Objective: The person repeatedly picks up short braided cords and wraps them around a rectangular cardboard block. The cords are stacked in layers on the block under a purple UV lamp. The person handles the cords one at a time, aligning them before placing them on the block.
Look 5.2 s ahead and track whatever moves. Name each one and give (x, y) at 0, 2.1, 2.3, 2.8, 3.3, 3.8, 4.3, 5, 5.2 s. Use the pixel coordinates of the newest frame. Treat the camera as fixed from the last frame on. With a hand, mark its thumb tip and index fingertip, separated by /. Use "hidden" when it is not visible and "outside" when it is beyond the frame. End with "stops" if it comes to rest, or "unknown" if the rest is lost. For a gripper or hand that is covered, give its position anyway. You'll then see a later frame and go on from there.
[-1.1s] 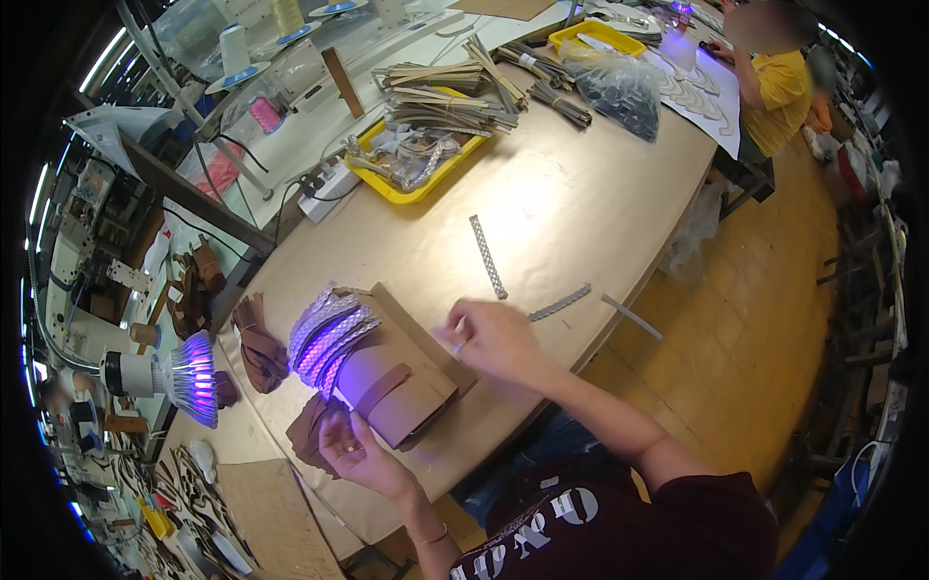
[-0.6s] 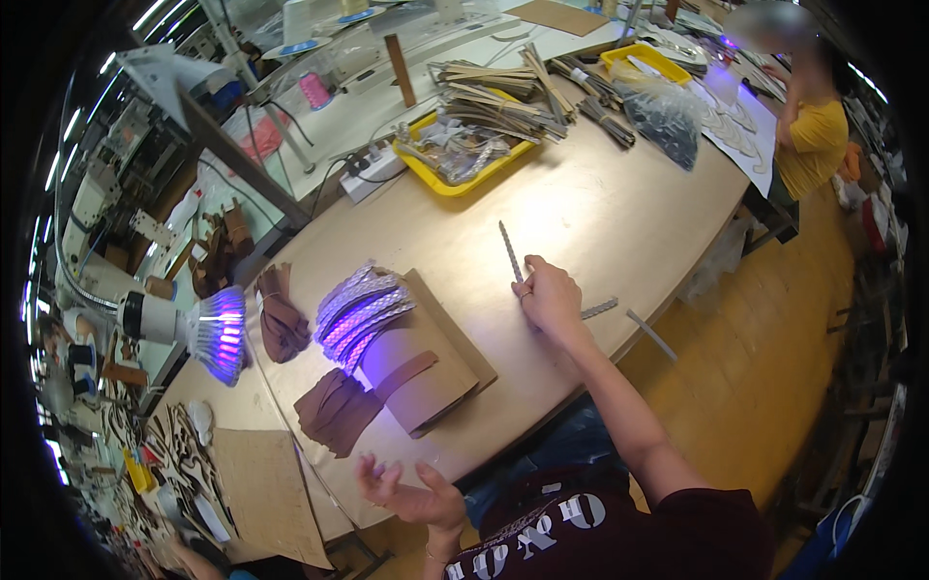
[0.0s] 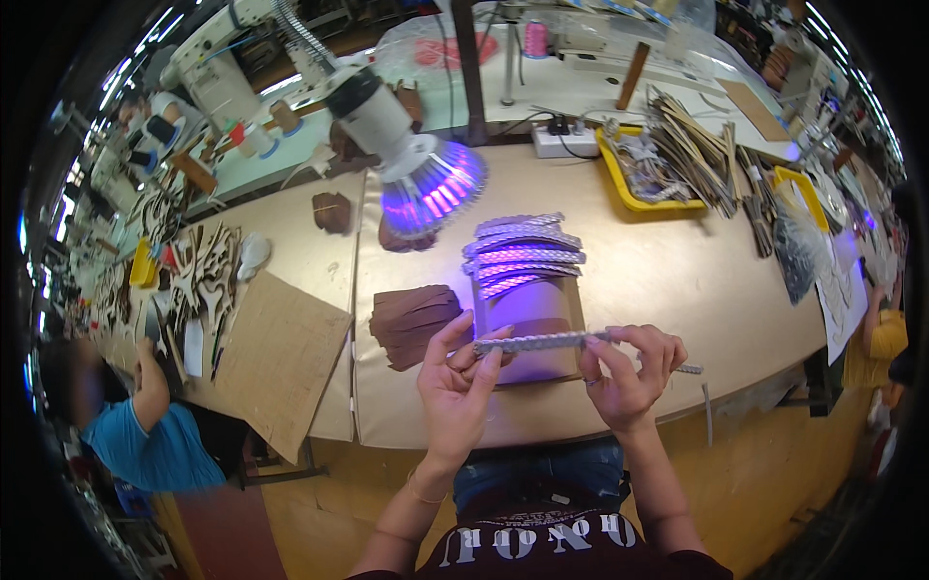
silver braided cord: (544, 342) (503, 290) (520, 304) (545, 332) (533, 336) (531, 336) (530, 335) (562, 339) (562, 341)
left hand: (494, 350)/(469, 311) (439, 306)/(430, 283) (465, 319)/(454, 293) (557, 401)/(529, 367) (562, 397)/(539, 367) (560, 396)/(539, 365) (567, 400)/(535, 363) (563, 391)/(526, 351) (562, 394)/(527, 352)
right hand: (590, 344)/(593, 335) (570, 270)/(570, 257) (564, 288)/(574, 247) (549, 322)/(559, 298) (540, 329)/(562, 309) (543, 329)/(569, 310) (538, 332)/(565, 310) (570, 326)/(593, 327) (568, 327)/(591, 330)

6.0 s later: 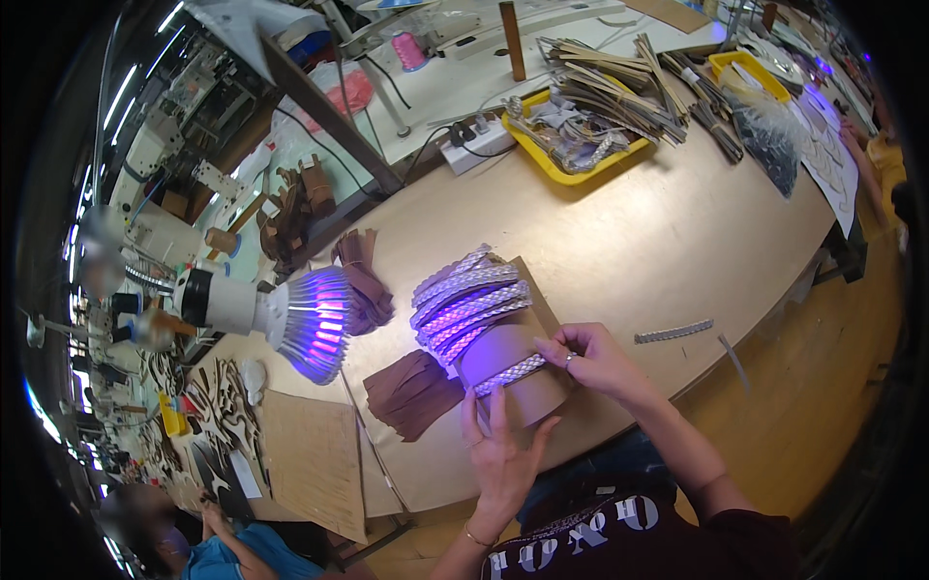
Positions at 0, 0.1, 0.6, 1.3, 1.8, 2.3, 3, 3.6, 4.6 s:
silver braided cord: (518, 371) (515, 372) (501, 383) (491, 365) (485, 373) (467, 278) (464, 279) (464, 279) hidden
left hand: (552, 421)/(493, 383) (552, 420)/(494, 382) (546, 421)/(490, 386) (565, 442)/(508, 433) (564, 436)/(539, 425) (564, 435)/(561, 427) (540, 439)/(533, 434) (455, 397)/(444, 386) (433, 428)/(420, 423)
right hand: (536, 345)/(548, 363) (531, 346)/(542, 364) (518, 360)/(543, 375) (541, 326)/(553, 347) (538, 336)/(550, 365) (504, 245)/(525, 264) (577, 351)/(595, 363) (567, 374)/(581, 356) (567, 434)/(549, 408)

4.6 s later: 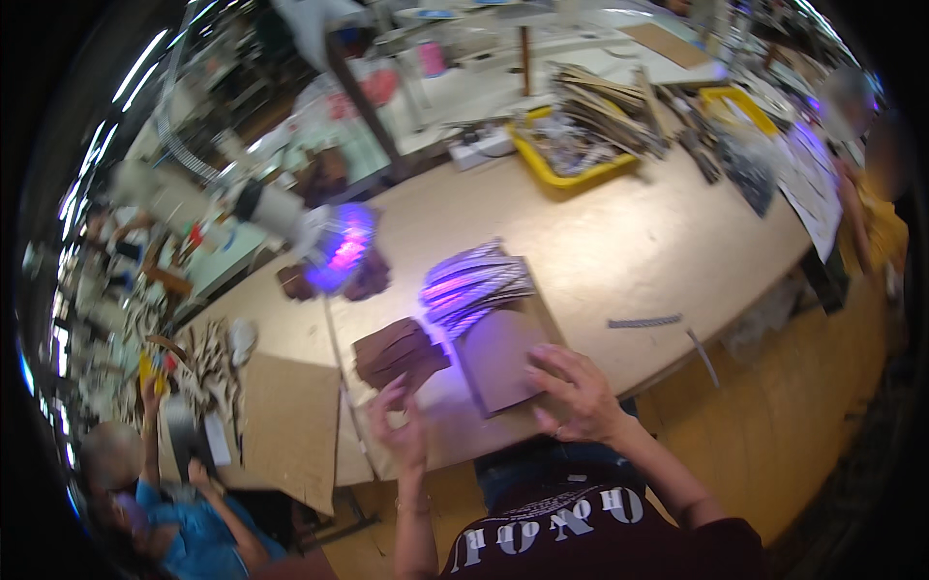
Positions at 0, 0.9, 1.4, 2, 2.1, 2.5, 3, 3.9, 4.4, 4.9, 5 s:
silver braided cord: (644, 322) (644, 322) (644, 322) (644, 322) (644, 322) (644, 322) (632, 332) (637, 360) (631, 358) (637, 363) (637, 364)
brown leather strip: hidden (504, 348) (514, 353) (522, 369) (523, 372) (509, 358) stops
gray backing strip: hidden hidden hidden hidden hidden hidden (618, 325) (637, 363) (628, 362) (636, 367) (637, 368)
left hand: (414, 392)/(403, 385) (462, 364)/(452, 353) (469, 398)/(465, 378) (511, 382)/(500, 372) (489, 381)/(479, 377) (460, 383)/(434, 368) (601, 448)/(608, 433) (602, 391)/(597, 377) (619, 370)/(600, 345) (626, 377)/(611, 353) (626, 378)/(614, 357)
right hand: (542, 401)/(526, 366) (532, 336)/(543, 316) (556, 332)/(569, 300) (533, 403)/(533, 348) (527, 391)/(528, 365) (540, 345)/(546, 324) (634, 340)/(640, 331) (659, 350)/(666, 336) (636, 367)/(641, 357) (638, 371)/(646, 362) (639, 372)/(647, 364)

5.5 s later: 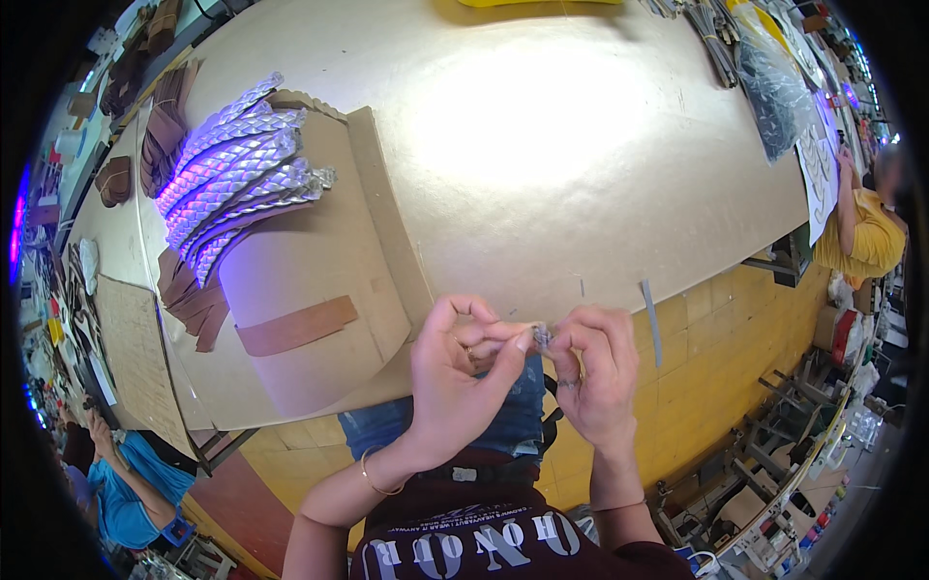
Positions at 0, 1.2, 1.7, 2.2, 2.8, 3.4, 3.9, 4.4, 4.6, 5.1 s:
silver braided cord: (543, 338) (545, 266) (539, 262) (539, 262) (515, 255) (513, 255) (511, 251) (521, 260) (520, 261) (529, 266)
gray backing strip: (539, 336) (657, 330) (596, 343) (546, 320) (509, 252) (506, 253) (509, 252) (522, 261) (521, 262) (547, 278)
left hand: (520, 335)/(489, 318) (537, 330)/(535, 269) (547, 366)/(543, 323) (528, 310)/(529, 300) (492, 293)/(483, 244) (488, 300)/(487, 246) (488, 306)/(494, 246) (482, 303)/(484, 249) (476, 309)/(484, 247) (502, 315)/(518, 257)
right hand: (543, 346)/(558, 341) (659, 335)/(659, 311) (603, 336)/(620, 281) (545, 324)/(559, 257) (526, 253)/(536, 262) (529, 254)/(538, 264) (525, 253)/(532, 267) (536, 256)/(553, 269) (534, 260)/(550, 272) (536, 264)/(554, 271)

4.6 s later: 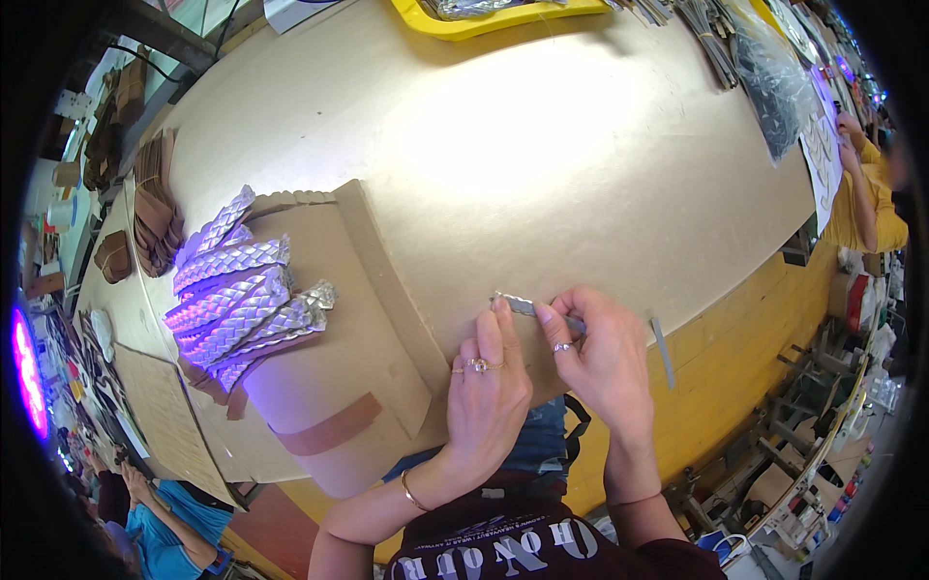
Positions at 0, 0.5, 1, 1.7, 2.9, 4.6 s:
silver braided cord: (530, 304) (539, 308) (538, 314) (537, 313) (532, 324) (511, 279)
gray backing strip: (531, 310) (558, 323) (545, 320) (539, 318) (536, 330) (509, 287)
left hand: (491, 356)/(494, 301) (517, 361)/(528, 306) (505, 366)/(519, 305) (511, 360)/(551, 317) (522, 387)/(567, 339) (501, 377)/(499, 325)
right hand: (544, 310)/(561, 318) (546, 313)/(564, 316) (578, 327)/(594, 338) (595, 335)/(605, 346) (609, 349)/(614, 358) (520, 301)/(533, 283)

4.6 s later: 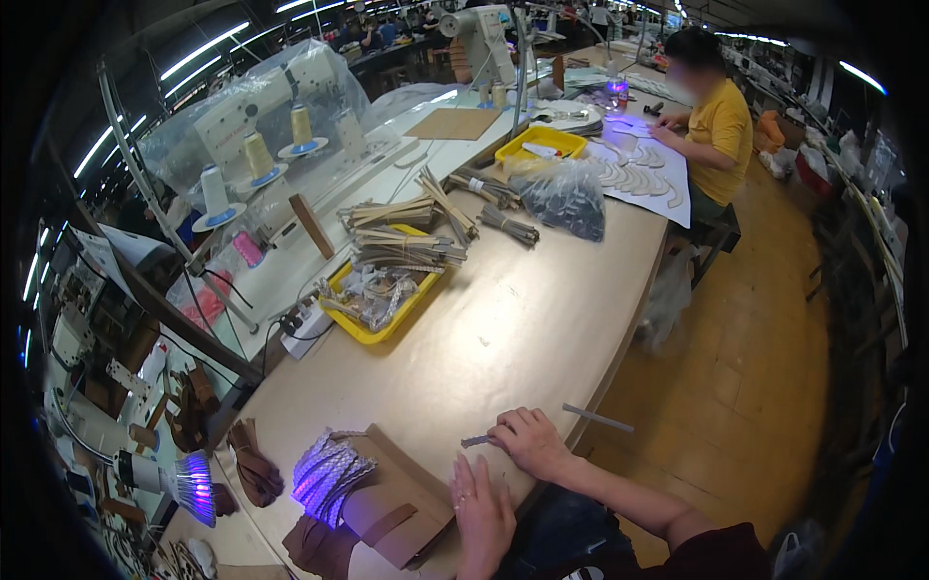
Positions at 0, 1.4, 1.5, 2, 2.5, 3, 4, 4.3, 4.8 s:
silver braided cord: (486, 438) (392, 519) (394, 519) (392, 516) (377, 469) (376, 493) (390, 472) (360, 499) (391, 514)
brown leather strip: (389, 523) (389, 523) (389, 523) (389, 523) (392, 523) (386, 526) (375, 505) (362, 516) (372, 515)
left hand: (505, 490)/(479, 458) (383, 538)/(364, 523) (385, 540)/(364, 527) (424, 543)/(403, 533) (403, 540)/(380, 525) (377, 526)/(378, 524) (376, 521)/(375, 521) (372, 526)/(370, 523) (378, 525)/(369, 515)
right hand: (495, 445)/(495, 432) (398, 522)/(388, 505) (401, 520)/(390, 503) (390, 512)/(377, 492) (347, 460)/(340, 384) (376, 466)/(347, 434) (397, 479)/(392, 464) (363, 499)/(359, 486) (394, 516)/(377, 496)

